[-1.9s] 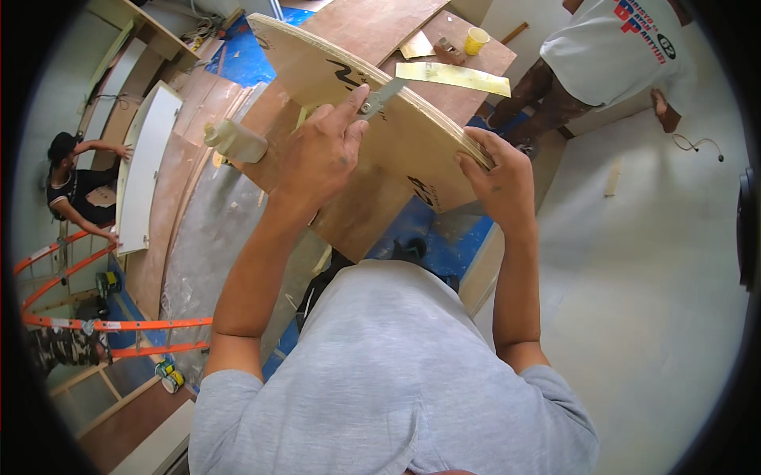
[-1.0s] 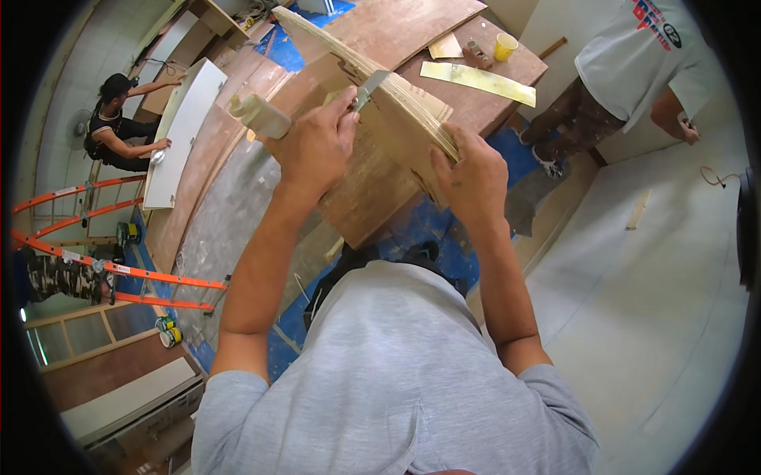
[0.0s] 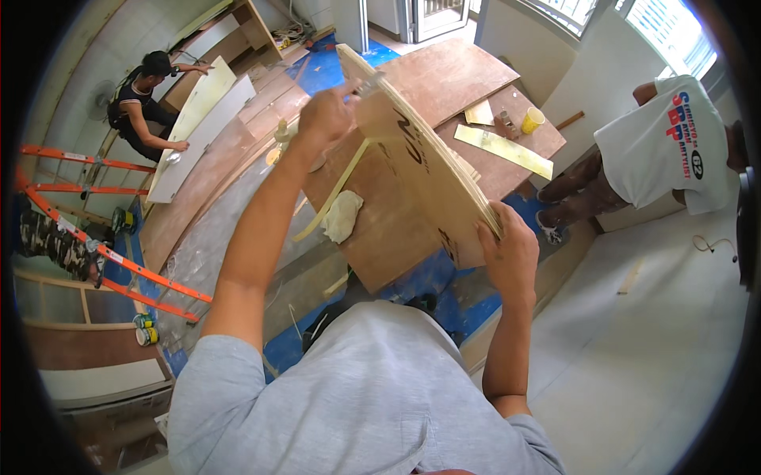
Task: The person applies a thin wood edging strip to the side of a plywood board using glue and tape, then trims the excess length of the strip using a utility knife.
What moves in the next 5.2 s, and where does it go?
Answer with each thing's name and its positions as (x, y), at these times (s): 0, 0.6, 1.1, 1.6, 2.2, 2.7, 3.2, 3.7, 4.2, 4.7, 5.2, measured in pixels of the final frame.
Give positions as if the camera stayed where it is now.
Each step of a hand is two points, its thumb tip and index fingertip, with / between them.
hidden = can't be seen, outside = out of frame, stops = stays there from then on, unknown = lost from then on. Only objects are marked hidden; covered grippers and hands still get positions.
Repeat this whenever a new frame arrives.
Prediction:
plywood board with white laminate face: (422, 166) (411, 159) (400, 141) (394, 135) (393, 123) (397, 122) (389, 133) (389, 139) (387, 140) (390, 132) (386, 132)
metal utility knife: (360, 89) (361, 86) (360, 170) (398, 241) (372, 228) stops
left hand: (356, 100)/(353, 86) (358, 103)/(360, 88) (348, 184)/(349, 171) (383, 247)/(385, 241) (348, 65)/(343, 50) (359, 50)/(369, 47) (370, 55)/(379, 53) (371, 55)/(381, 54) (365, 58)/(374, 59) (356, 57)/(367, 55) (353, 57)/(364, 55)
right hand: (482, 226)/(493, 204) (482, 221)/(491, 201) (451, 173)/(463, 146) (412, 91)/(416, 91) (410, 91)/(416, 89) (451, 82)/(450, 96) (420, 92)/(426, 96) (418, 94)/(427, 97) (505, 57)/(508, 72) (407, 123)/(398, 100) (398, 103)/(401, 99)

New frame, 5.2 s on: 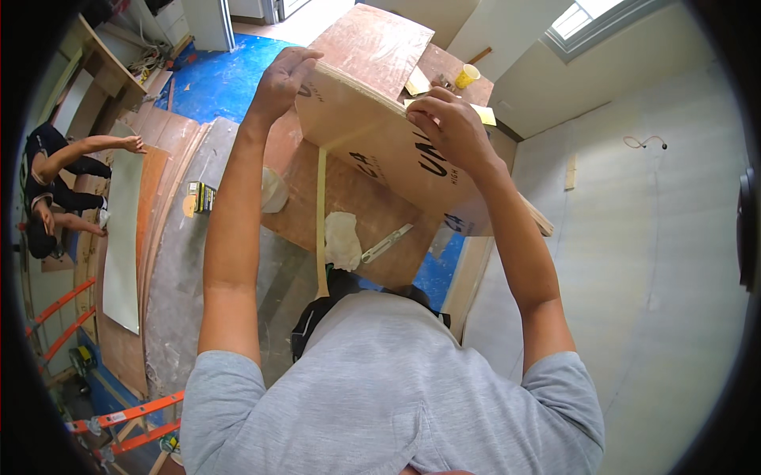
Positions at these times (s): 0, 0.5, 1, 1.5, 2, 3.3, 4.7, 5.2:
left hand: (311, 60)/(320, 55) (315, 61)/(322, 55) (336, 60)/(343, 52) (309, 60)/(316, 54) (317, 58)/(325, 52) (316, 61)/(323, 54) (296, 65)/(301, 54) (345, 99)/(344, 70)
right hand: (415, 116)/(413, 109) (419, 107)/(417, 105) (419, 106)/(428, 105) (435, 117)/(433, 112) (420, 116)/(424, 114) (413, 108)/(415, 105) (469, 89)/(467, 101) (452, 162)/(456, 141)

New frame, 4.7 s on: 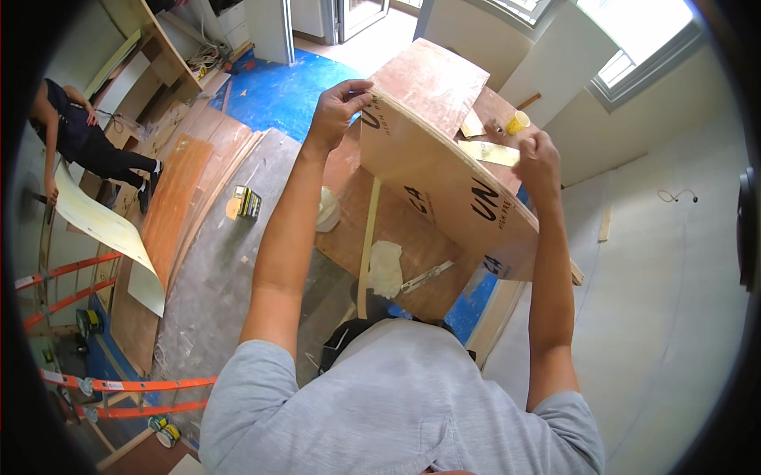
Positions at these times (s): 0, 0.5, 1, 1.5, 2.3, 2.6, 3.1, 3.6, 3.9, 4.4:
plywood board with white laminate face: (446, 190) (455, 198) (453, 192) (455, 198) (467, 189) (483, 202) (494, 209) (476, 193) (471, 199) (463, 190)
thin wood edging strip: (367, 243) (367, 243) (367, 243) (370, 231) (360, 275) (430, 251) (526, 202) (456, 125) (439, 145) (402, 201)
left hand: (367, 96)/(372, 86) (411, 136)/(413, 109) (439, 246)/(444, 239) (374, 257)/(360, 251) (319, 317)/(324, 306) (405, 248)/(410, 215) (505, 183)/(503, 169) (360, 43)/(341, 41) (336, 72)/(330, 74) (327, 141)/(323, 147)
right hand: (523, 141)/(520, 152) (501, 208)/(507, 189) (509, 197)/(511, 180) (500, 199)/(511, 185) (511, 187)/(519, 173) (548, 188)/(521, 185) (534, 204)/(524, 213) (520, 197)/(520, 213) (525, 215)/(522, 214) (509, 199)/(517, 175)

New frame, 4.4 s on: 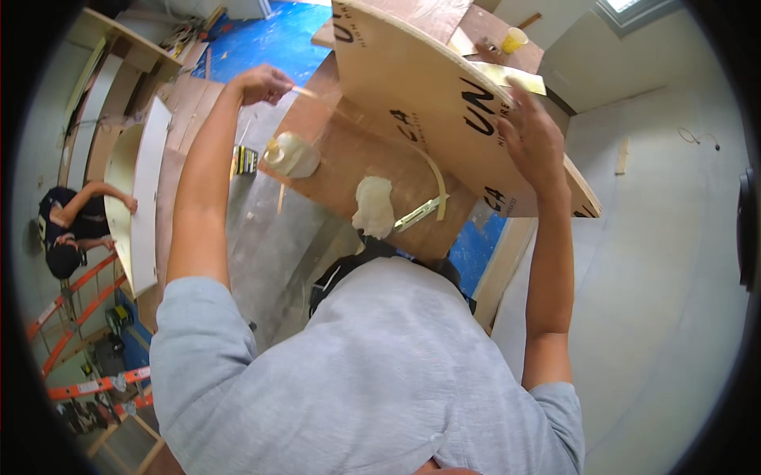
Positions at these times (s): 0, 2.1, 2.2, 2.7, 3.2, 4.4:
plywood board with white laminate face: (440, 113) (438, 129) (433, 134) (483, 167) (435, 168) (468, 199)
thin wood edging strip: (386, 133) (234, 328) (291, 360) (402, 313) (403, 282) (429, 294)
left hand: (293, 84)/(291, 90) (182, 223)/(185, 222) (267, 229)/(268, 226) (356, 149)/(337, 129) (382, 79)/(366, 103) (406, 220)/(398, 217)
right hand: (498, 120)/(506, 91) (533, 191)/(535, 166) (534, 215)/(538, 194) (550, 235)/(558, 221) (545, 248)/(526, 218) (531, 255)/(524, 236)

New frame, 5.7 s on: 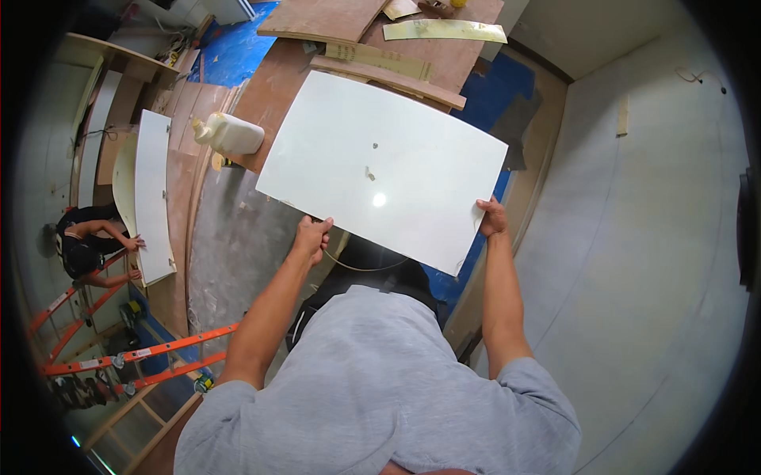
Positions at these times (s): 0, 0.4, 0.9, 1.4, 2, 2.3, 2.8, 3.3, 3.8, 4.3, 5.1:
plywood board with white laminate face: (383, 169) (380, 162) (377, 158) (376, 158) (373, 159) (377, 158) (372, 160) (370, 157) (369, 156) (358, 146) (372, 88)
thin wood edging strip: (354, 268) (355, 264) (356, 262) (357, 261) (355, 263) (353, 263) (350, 262) (347, 260) (347, 260) (355, 271) (407, 198)
left hand: (332, 219)/(323, 220) (331, 214)/(324, 220) (332, 212)/(325, 220) (334, 215)/(325, 222) (333, 215)/(329, 220) (332, 218)/(329, 221) (336, 225)/(328, 232) (337, 227)/(328, 236) (337, 228)/(328, 235) (335, 233)/(332, 234) (373, 154)/(374, 150)
right hand: (477, 201)/(471, 183) (470, 191)/(481, 180) (351, 193)/(358, 159) (380, 188)/(378, 179) (349, 212)/(341, 191) (381, 159)/(392, 133) (377, 98)/(383, 89) (369, 104)/(384, 87) (375, 106)/(387, 84) (387, 107)/(398, 83) (374, 63)/(391, 28)

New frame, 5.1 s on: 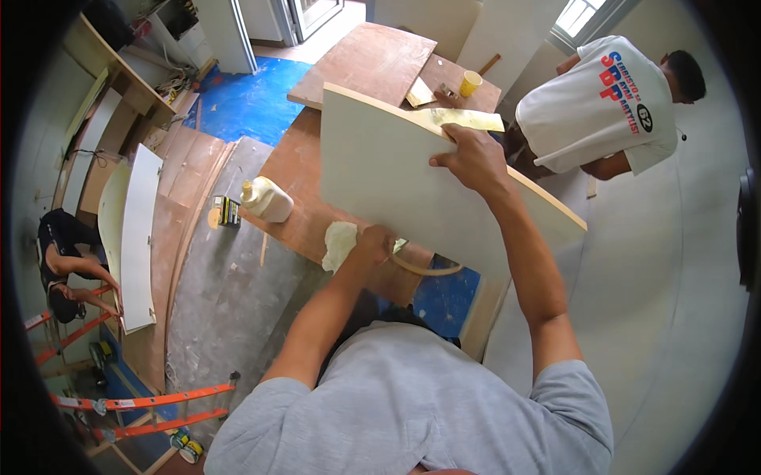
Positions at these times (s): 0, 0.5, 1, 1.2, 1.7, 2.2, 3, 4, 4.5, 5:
plywood board with white laminate face: (428, 184) (425, 183) (427, 193) (427, 199) (421, 202) (412, 200) (414, 199) (438, 215) (441, 210) (452, 215)
thin wood edging strip: (422, 271) (436, 290) (394, 283) (427, 274) (428, 252) (362, 210) (377, 240) (468, 285) (493, 305) (441, 271)
left hand: (392, 232)/(392, 228) (400, 236)/(398, 241) (405, 117)/(394, 153) (392, 118)/(391, 152) (353, 109)/(359, 143) (322, 96)/(326, 129) (305, 98)/(307, 125) (388, 130)/(392, 159) (446, 167)/(449, 195) (429, 190)/(436, 154)
right hand: (434, 164)/(446, 134) (420, 161)/(433, 131) (424, 133)/(430, 141) (420, 139)/(426, 145) (414, 147)/(423, 152) (413, 146)/(422, 150) (405, 152)/(416, 160) (458, 176)/(456, 168) (460, 175)/(460, 178) (456, 178)/(456, 175)

